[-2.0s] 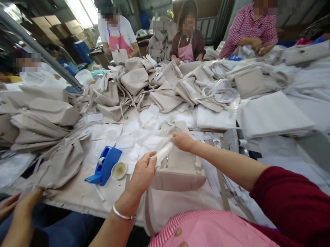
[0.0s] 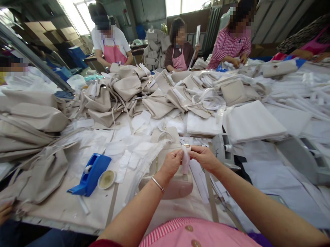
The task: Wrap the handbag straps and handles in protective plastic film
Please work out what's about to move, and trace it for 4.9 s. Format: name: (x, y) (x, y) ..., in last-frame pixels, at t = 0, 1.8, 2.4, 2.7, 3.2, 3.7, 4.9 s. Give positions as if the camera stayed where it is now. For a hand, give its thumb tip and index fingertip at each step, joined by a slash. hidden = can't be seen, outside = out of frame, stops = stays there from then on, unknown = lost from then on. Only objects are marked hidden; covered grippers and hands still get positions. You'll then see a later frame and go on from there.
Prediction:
beige handbag with film-wrapped straps: (173, 177) (167, 179) (164, 181) (165, 183) (164, 183) (162, 184) (162, 178)
small white protective wrap: (186, 158) (180, 157) (174, 159) (172, 160) (172, 162) (172, 163) (179, 154)
left hand: (185, 151)/(189, 153) (186, 156)/(184, 152) (180, 154)/(178, 152) (178, 155)/(177, 154) (178, 155)/(178, 155) (175, 156)/(180, 154) (185, 155)/(186, 160)

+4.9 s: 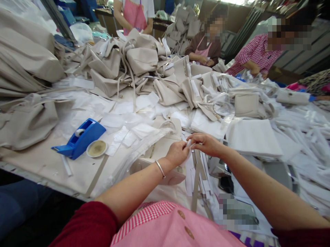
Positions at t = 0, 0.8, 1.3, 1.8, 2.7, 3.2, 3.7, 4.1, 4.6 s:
beige handbag with film-wrapped straps: (160, 163) (160, 160) (161, 158) (167, 159) (159, 161) (156, 159) (156, 158) (157, 159) (157, 165)
small white protective wrap: (189, 145) (189, 150) (194, 148) (198, 150) (195, 153) (193, 152) (190, 152) (186, 148) (177, 150)
left hand: (189, 148)/(189, 153) (196, 154)/(192, 155) (196, 152)/(195, 156) (202, 154)/(197, 158) (196, 155)/(195, 162) (194, 155)/(194, 160) (192, 154)/(190, 159) (188, 148)/(187, 154) (179, 143)/(181, 147)
right hand: (191, 147)/(193, 148) (192, 145)/(191, 146) (233, 144)/(231, 143) (232, 169)/(233, 171) (197, 153)/(197, 161) (194, 151)/(197, 159) (194, 151)/(195, 156) (191, 150)/(191, 144) (181, 144)/(181, 140)

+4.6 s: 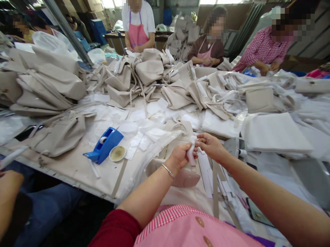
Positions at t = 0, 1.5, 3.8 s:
beige handbag with film-wrapped straps: (174, 165) (182, 184) (312, 114)
left hand: (193, 143)/(196, 146) (189, 148)/(186, 145) unknown
right hand: (196, 143)/(195, 139) (206, 139)/(203, 142) (241, 134)/(238, 127)

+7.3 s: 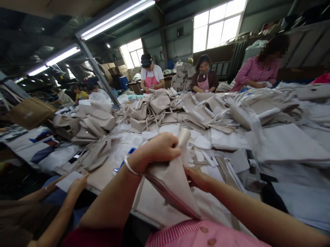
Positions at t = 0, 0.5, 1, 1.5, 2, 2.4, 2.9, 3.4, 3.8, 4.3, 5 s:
beige handbag with gold buckles: (171, 178) (180, 192) (183, 190) (188, 190) (185, 189) (188, 191) (188, 188) (195, 183) (197, 180) (195, 176) (196, 177)
left hand: (180, 153)/(174, 155) (183, 185)/(185, 186) (164, 183)/(165, 183) (170, 184)/(171, 177) (169, 177)/(171, 175) (174, 174)/(175, 180) (173, 174)/(170, 175) (214, 172)/(216, 178) (215, 167)/(215, 173) (209, 165)/(210, 168) (207, 166)/(206, 169)

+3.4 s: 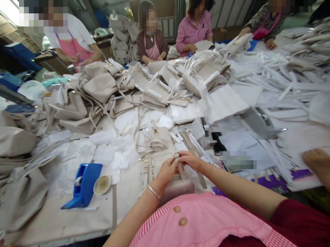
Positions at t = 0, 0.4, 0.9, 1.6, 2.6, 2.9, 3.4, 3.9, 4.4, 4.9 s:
beige handbag with gold buckles: (166, 178) (167, 175) (165, 170) (166, 171) (159, 179) (163, 182) (167, 178) stops
white protective wrap sheet: (197, 128) (197, 128) (197, 128) (197, 128) (186, 131) (173, 151) (176, 151) (176, 154) (179, 153) (177, 159)
left hand: (180, 160)/(183, 162) (180, 154)/(181, 157) (175, 152)/(176, 154) (173, 154)/(173, 155) (170, 155)/(175, 157) (171, 156)/(171, 153) (174, 151)/(171, 151) (175, 153)/(174, 153) (170, 152)/(174, 154) (176, 154)/(177, 158)
right hand: (176, 160)/(175, 160) (174, 149)/(176, 152) (189, 139)/(191, 144) (215, 134)/(211, 135) (187, 134)/(185, 130) (174, 160)/(169, 156) (176, 161)/(173, 155) (175, 159)/(173, 156) (177, 159)/(175, 159) (176, 159)/(177, 163)

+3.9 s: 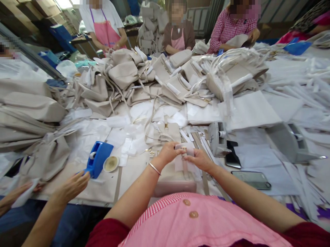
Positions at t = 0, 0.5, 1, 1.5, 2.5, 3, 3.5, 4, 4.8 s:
beige handbag with gold buckles: (173, 174) (172, 173) (170, 174) (168, 173) (169, 173) (168, 174) (169, 173) (165, 172) (163, 173)
white protective wrap sheet: (185, 154) (188, 153) (184, 158) (185, 156) (188, 158) (191, 158) (194, 161) (199, 162) (191, 163)
left hand: (185, 152)/(184, 151) (181, 149)/(184, 153) (186, 153)/(187, 157) (185, 152)/(187, 156) (190, 157)/(190, 164) (194, 159)/(192, 165) (196, 162)/(195, 167) (195, 167)/(197, 167) (195, 163)/(196, 168)
right hand: (184, 158)/(182, 154) (186, 159)/(184, 158) (185, 158)/(184, 162) (190, 154)/(186, 153) (207, 148)/(205, 149) (229, 148)/(228, 150) (223, 155)/(225, 162) (198, 162)/(201, 169) (193, 161)/(195, 165)

